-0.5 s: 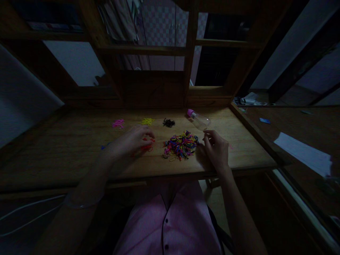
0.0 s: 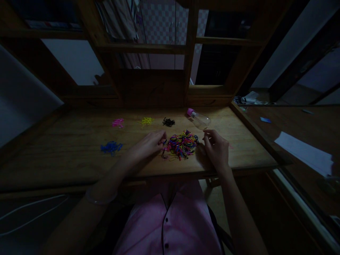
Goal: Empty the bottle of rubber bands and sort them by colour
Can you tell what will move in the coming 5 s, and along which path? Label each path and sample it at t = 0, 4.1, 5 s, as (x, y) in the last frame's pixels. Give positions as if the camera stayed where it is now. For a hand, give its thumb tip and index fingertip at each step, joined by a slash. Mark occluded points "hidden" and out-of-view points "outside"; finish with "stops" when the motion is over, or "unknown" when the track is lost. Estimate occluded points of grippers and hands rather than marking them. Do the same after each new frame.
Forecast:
left hand: (161, 146)/(166, 144) (135, 149)/(134, 150) (169, 146)/(171, 147)

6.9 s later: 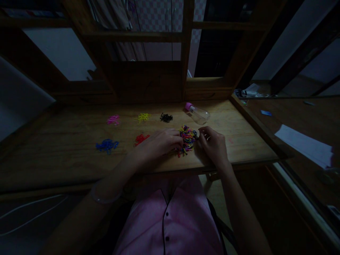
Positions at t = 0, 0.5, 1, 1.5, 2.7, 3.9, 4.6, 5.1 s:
left hand: (179, 147)/(183, 149) (181, 140)/(183, 141) (166, 141)/(165, 142) (133, 138)/(136, 137) (135, 146)/(138, 147) (129, 141)/(134, 146) stops
right hand: (202, 134)/(199, 132) (190, 140)/(188, 135) (189, 140)/(185, 140) (192, 136)/(190, 128) (186, 144)/(185, 142) (184, 124)/(183, 123) (183, 130)/(180, 130) (184, 126)/(181, 125)

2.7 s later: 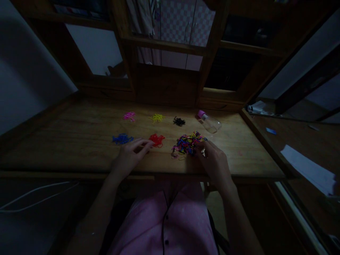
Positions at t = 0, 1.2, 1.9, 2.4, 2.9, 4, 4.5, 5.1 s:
left hand: (152, 144)/(153, 145) (146, 139)/(148, 144) stops
right hand: (199, 149)/(197, 148) (198, 131)/(197, 129) (195, 136)/(191, 135) (196, 132)/(194, 131) (177, 120)/(175, 118) (189, 135)/(189, 133) (197, 139)/(189, 138) (194, 138)/(188, 137)

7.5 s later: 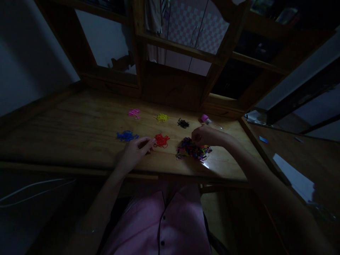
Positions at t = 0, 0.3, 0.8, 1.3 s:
small bunch of yellow rubber bands: hidden (194, 140) (197, 133) (170, 119)
right hand: (198, 143)/(195, 143) (199, 141)/(196, 140) (199, 136)/(198, 133) (173, 119)/(173, 118)

